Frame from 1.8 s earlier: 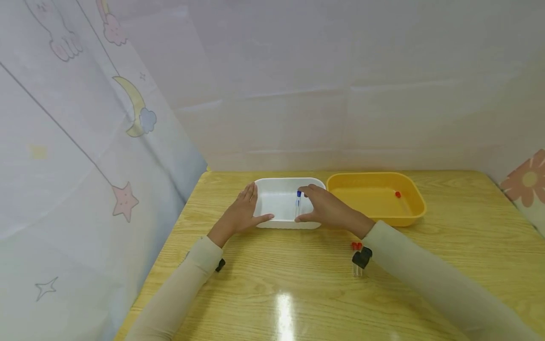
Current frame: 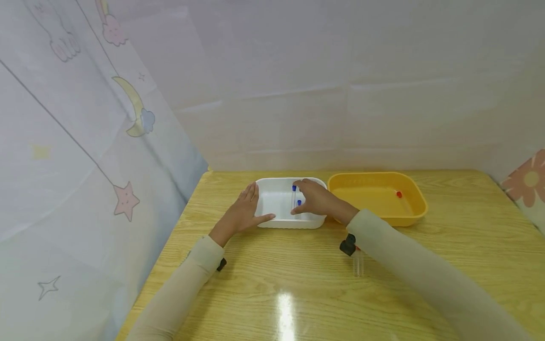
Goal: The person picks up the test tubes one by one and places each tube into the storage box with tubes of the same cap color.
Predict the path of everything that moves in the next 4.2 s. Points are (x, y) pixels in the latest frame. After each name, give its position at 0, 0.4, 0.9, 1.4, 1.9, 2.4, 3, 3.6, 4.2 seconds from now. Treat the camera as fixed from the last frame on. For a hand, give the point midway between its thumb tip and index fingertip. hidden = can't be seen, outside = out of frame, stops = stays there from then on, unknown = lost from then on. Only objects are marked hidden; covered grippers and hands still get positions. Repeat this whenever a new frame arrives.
clear test tube with blue cap: (293, 198) (293, 199) (293, 201) (293, 203) (292, 206) (292, 207) stops
right hand: (298, 199) (297, 200) (297, 202) (296, 205) (296, 207) (296, 208) stops

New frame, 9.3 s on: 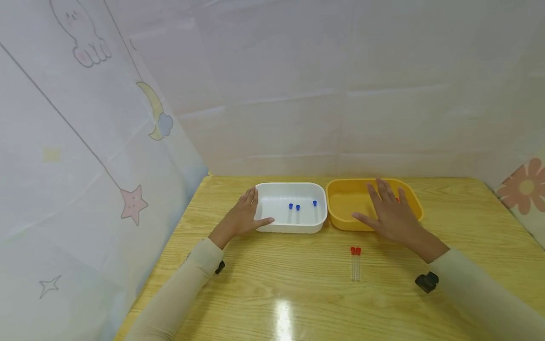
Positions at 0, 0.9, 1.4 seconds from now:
right hand: (369, 200) (392, 200) unknown

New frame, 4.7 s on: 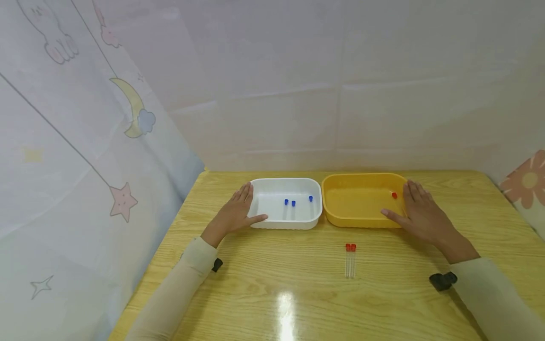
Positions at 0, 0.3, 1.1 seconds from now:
left hand: (264, 202) (264, 201) (284, 202)

